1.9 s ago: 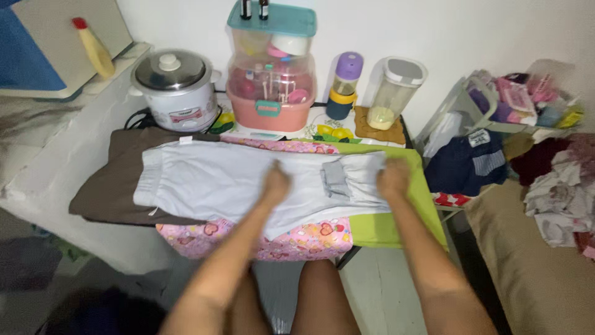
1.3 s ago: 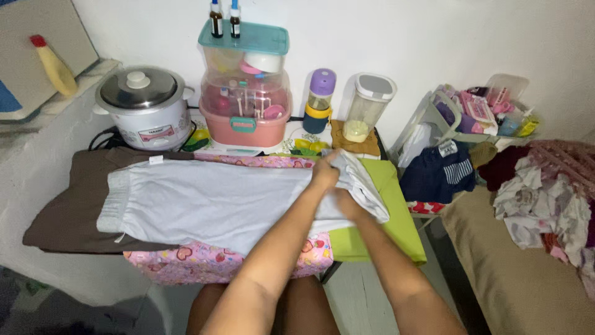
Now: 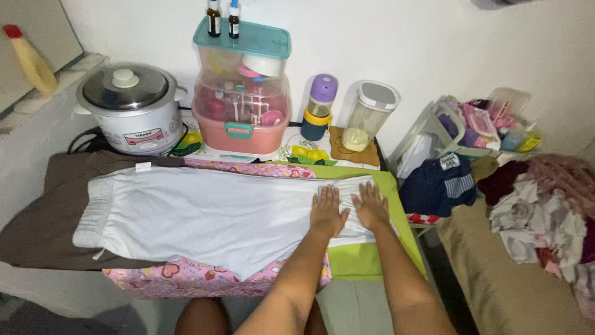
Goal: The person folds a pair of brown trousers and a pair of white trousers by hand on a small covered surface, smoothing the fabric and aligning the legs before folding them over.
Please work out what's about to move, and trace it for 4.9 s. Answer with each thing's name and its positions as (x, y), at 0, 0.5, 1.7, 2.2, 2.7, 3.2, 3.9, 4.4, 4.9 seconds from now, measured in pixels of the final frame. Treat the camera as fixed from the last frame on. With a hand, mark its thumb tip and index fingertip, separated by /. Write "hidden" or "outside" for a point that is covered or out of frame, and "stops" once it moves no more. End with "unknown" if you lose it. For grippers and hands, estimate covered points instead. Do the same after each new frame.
white trousers: (232, 217) (242, 211) (206, 211) (206, 218) (206, 221) (211, 221) stops
left hand: (348, 209)/(335, 189) (353, 212)/(330, 200) (278, 197)/(268, 178) (218, 198)/(202, 177) (124, 190)/(103, 172) (103, 225)/(95, 232) (85, 213)/(62, 208) (172, 198)/(163, 177) (111, 203)/(95, 189)
right hand: (352, 197)/(361, 183) (373, 198)/(387, 198) (274, 191)/(282, 175) (277, 192)/(289, 179) (276, 193)/(288, 181) (233, 301)/(237, 278) (246, 277)/(242, 265) (239, 203)/(247, 183) (277, 189)/(287, 174)

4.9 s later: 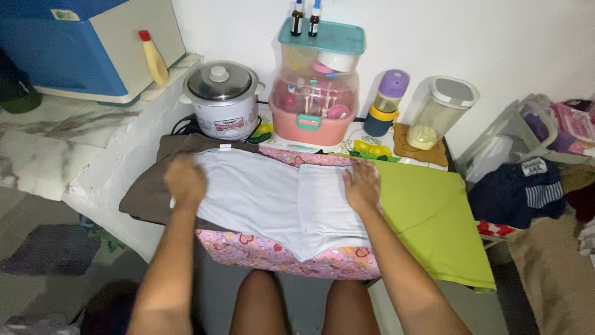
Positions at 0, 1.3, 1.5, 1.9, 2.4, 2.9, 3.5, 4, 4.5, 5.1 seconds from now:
white trousers: (279, 200) (336, 202) (336, 202) (336, 202) (340, 210) (340, 195) (330, 203) (325, 199) stops
left hand: (202, 171)/(192, 158) (290, 231)/(300, 218) (291, 236)/(300, 232) (331, 156)/(328, 156) (338, 182)/(322, 164) (340, 165)/(346, 151) (305, 187)/(288, 180) (303, 186)/(286, 178) (280, 166)/(266, 152) (281, 160)/(268, 148)
right hand: (342, 177)/(353, 163) (369, 187)/(367, 183) (370, 196)/(369, 191) (339, 174)/(355, 159) (364, 192)/(382, 186) (382, 201)/(382, 200) (353, 185)/(373, 174) (351, 180)/(370, 168) stops

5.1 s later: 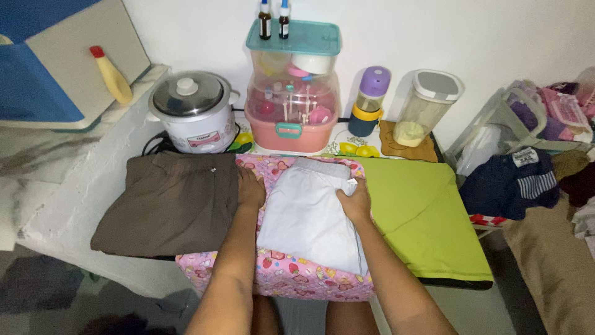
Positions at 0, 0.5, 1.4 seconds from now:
left hand: (262, 177)/(247, 167) (279, 191)/(274, 192) (304, 205)/(294, 186)
right hand: (338, 190)/(357, 177) (338, 193)/(347, 187) (340, 206)/(360, 196)

